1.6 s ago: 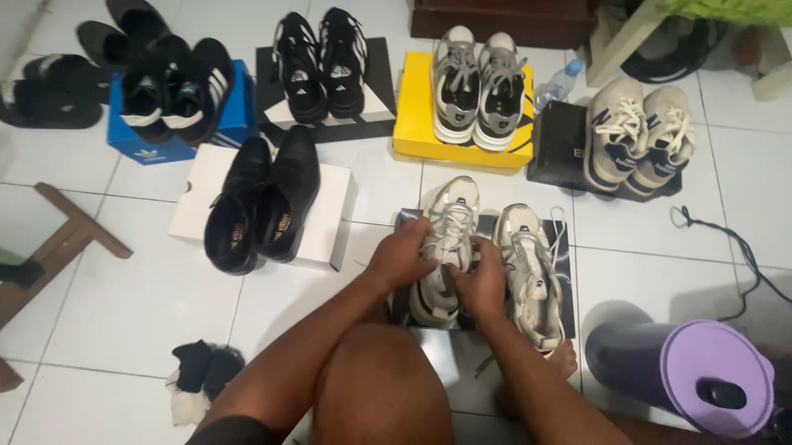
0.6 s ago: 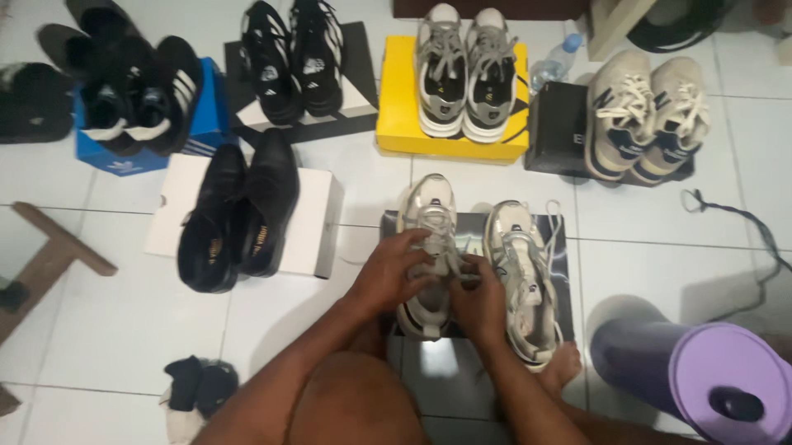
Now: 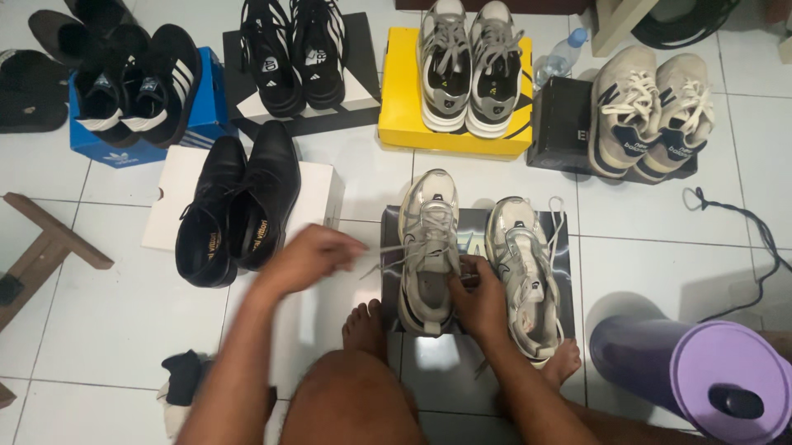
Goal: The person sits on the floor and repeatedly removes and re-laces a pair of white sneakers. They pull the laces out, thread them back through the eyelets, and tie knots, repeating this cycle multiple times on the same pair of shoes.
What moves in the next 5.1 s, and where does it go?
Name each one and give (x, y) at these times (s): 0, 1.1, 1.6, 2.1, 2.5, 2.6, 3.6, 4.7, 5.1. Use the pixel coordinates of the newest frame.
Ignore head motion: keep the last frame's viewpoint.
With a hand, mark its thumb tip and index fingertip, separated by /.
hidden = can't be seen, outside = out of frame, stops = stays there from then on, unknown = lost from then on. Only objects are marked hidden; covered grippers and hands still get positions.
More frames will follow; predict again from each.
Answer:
white sneaker: (429, 252) (424, 253) (427, 252) (426, 251) (426, 250) (427, 250) (424, 260) (431, 273) (431, 262)
white shoelace: (415, 242) (452, 252) (452, 250) (448, 245) (447, 239) (448, 240) (513, 267) (428, 270) (438, 263)
left hand: (354, 255)/(363, 253) (447, 248)/(455, 246) (446, 256)/(443, 256) (447, 252)/(443, 252) (447, 267)/(437, 260) (451, 258)/(446, 252) (408, 270)/(401, 232) (387, 281)/(391, 279) (429, 280)/(428, 278)
right hand: (449, 276)/(458, 261) (461, 262)/(458, 260) (461, 264)/(457, 259) (457, 266)/(457, 257) (459, 263)/(457, 255) (459, 265)/(457, 256) (707, 278)/(706, 270) (482, 284)/(466, 289) (437, 292)/(449, 281)

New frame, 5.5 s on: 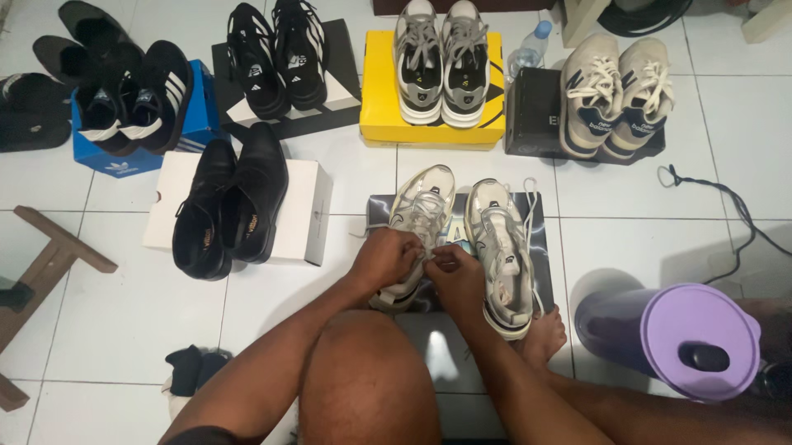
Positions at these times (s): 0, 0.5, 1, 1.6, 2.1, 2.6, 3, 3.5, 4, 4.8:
white sneaker: (415, 235) (413, 229) (415, 227) (420, 227) (409, 219) (398, 217) (400, 218) (409, 199) (419, 210) (415, 238)
white shoelace: (423, 235) (421, 227) (426, 221) (428, 219) (439, 234) (461, 257) (405, 213) (411, 199) (426, 203) (401, 221)
left hand: (419, 250)/(420, 248) (418, 248)/(420, 246) (418, 246)/(420, 241) (400, 250)/(389, 204) (387, 239)/(374, 200) (387, 239)/(382, 201) (384, 235)/(379, 206) (378, 234)/(378, 181) (400, 229)/(391, 208) (332, 211)/(338, 196)
right hand: (425, 263)/(433, 253) (424, 262)/(432, 252) (436, 251)/(431, 251) (441, 253)/(442, 244) (497, 264)/(498, 265) (550, 270)/(561, 243) (415, 237)/(431, 230) (428, 245)/(434, 231) (445, 236)/(455, 214) (444, 253)/(459, 236)

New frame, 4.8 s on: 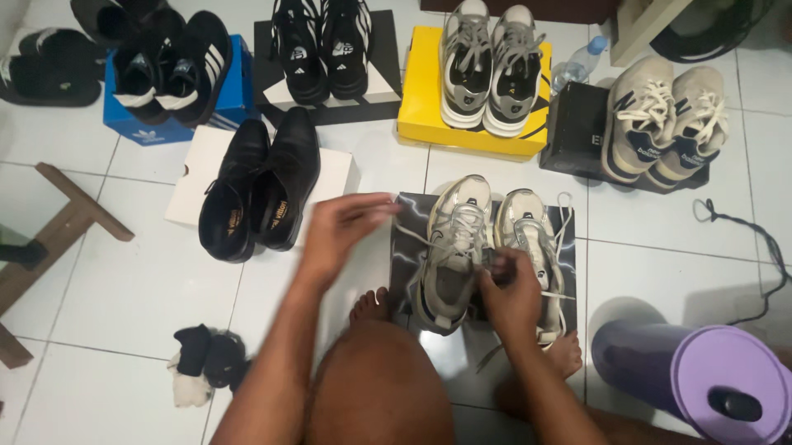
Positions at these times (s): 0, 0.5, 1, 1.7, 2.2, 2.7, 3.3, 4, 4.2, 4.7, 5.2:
white sneaker: (453, 252) (455, 249) (452, 249) (452, 249) (455, 251) (459, 239) (464, 248) (470, 232) (491, 239) (486, 243) (449, 204)
white shoelace: (450, 237) (461, 234) (457, 237) (459, 241) (488, 285) (462, 231) (473, 231) (494, 206) (509, 189) (505, 199) (452, 185)
left hand: (382, 219)/(389, 204) (433, 252)/(438, 242) (438, 254)/(440, 247) (441, 277)/(448, 251) (441, 268)/(433, 238) (428, 272)/(431, 248) (452, 263)/(454, 221) (464, 232)/(480, 191) (476, 204)/(487, 180) (478, 252)/(471, 176) (428, 219)/(415, 173)
right hand: (481, 271)/(498, 256) (449, 270)/(442, 263) (450, 269)/(442, 264) (453, 262)/(446, 265) (610, 363)/(597, 360) (426, 321)/(418, 307) (472, 272)/(492, 246) (489, 248)/(509, 206) (518, 240)/(528, 199) (515, 247)/(535, 213) (473, 258)/(482, 232)

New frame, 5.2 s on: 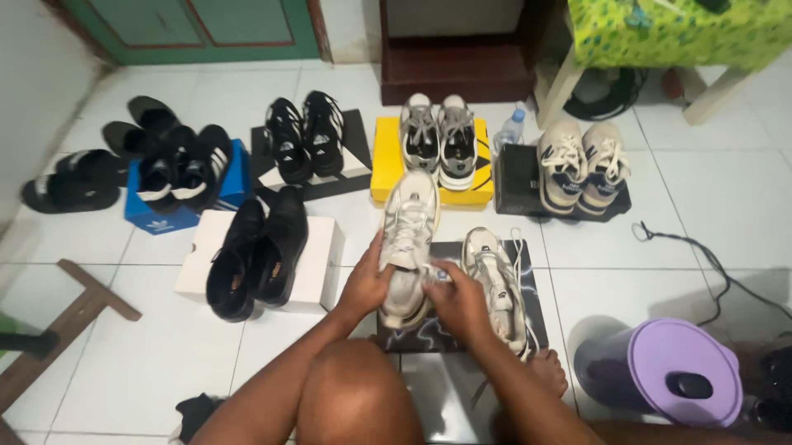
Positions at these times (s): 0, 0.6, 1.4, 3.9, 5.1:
white sneaker: (407, 247) (407, 279) (412, 272) stops
white sneaker: (496, 290) (483, 305) (477, 317) (483, 361) (477, 309)
white shoelace: (408, 232) (421, 264) stops
white shoelace: (516, 266) (510, 281) (516, 305) (486, 185) (487, 262)
left hand: (394, 265)/(378, 228) (407, 278)/(406, 246) (487, 322)/(462, 295) (434, 91)/(438, 91) (458, 269)/(450, 262)
right hand: (435, 289)/(439, 267) (498, 326)/(510, 306) (524, 292)/(521, 300) outside (497, 278)/(488, 281)

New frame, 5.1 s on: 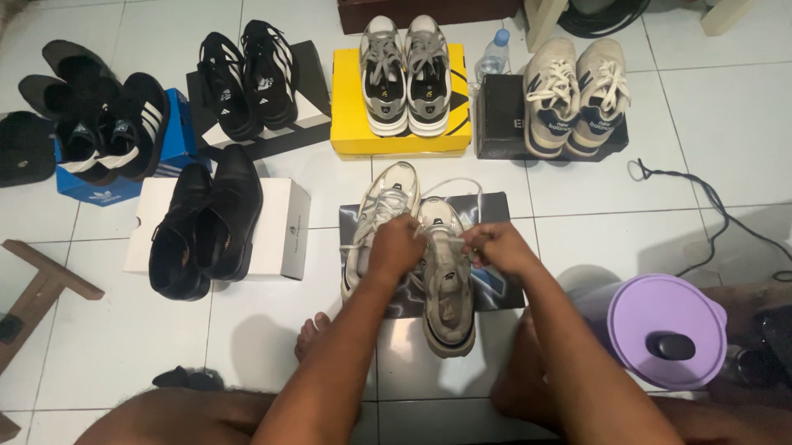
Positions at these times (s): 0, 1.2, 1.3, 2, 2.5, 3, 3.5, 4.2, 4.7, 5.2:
white sneaker: (445, 277) (460, 299) (457, 295) (450, 291) (454, 292) stops
white shoelace: (459, 225) (454, 238) (453, 236) (460, 193) (459, 238) (460, 225) (453, 232) (467, 246) stops
left hand: (426, 234)/(418, 226) (442, 242)/(446, 238) (443, 246)/(445, 242) (439, 192)/(441, 188) (431, 245)/(434, 245) (452, 247)/(449, 251) (452, 257)/(453, 255) (460, 252)/(456, 248) stops
right hand: (470, 241)/(462, 243) (446, 249)/(449, 244) (447, 249)/(449, 243) (480, 223)/(477, 227) (472, 246)/(471, 249) (468, 240)/(473, 240) (462, 254)/(471, 243) (471, 243)/(478, 248) (466, 242)/(474, 246) (463, 253)/(479, 241)

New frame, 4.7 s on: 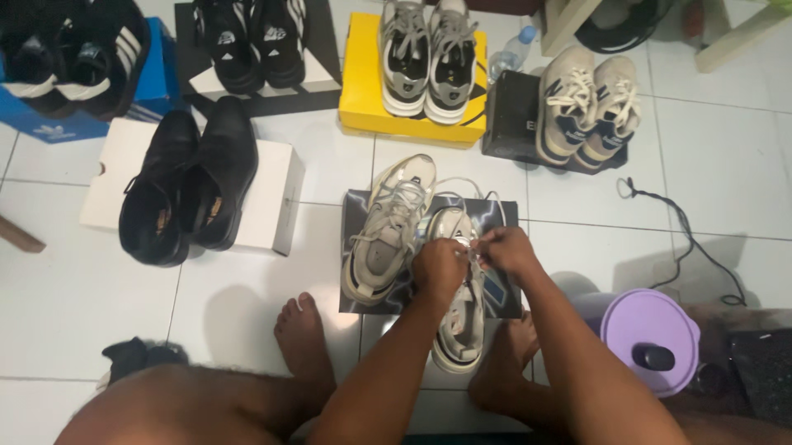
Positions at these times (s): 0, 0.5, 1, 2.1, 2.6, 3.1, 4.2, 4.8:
white shoelace: (474, 248) (476, 246) (476, 259) (472, 265) (535, 291) (469, 241) (457, 234) (463, 237)
left hand: (465, 252)/(464, 248) (464, 253)/(463, 250) (459, 258)/(459, 261) (426, 337)/(418, 328) (436, 146)/(422, 131) (448, 244)/(453, 240) (439, 235)/(443, 234) (453, 240)/(456, 234)
right hand: (471, 241)/(477, 246) (469, 252)/(485, 242) (470, 275)/(480, 266) (489, 269)/(492, 265) (478, 274)/(485, 273) (474, 277)/(486, 274) (458, 256)/(450, 250) (455, 256)/(449, 246)

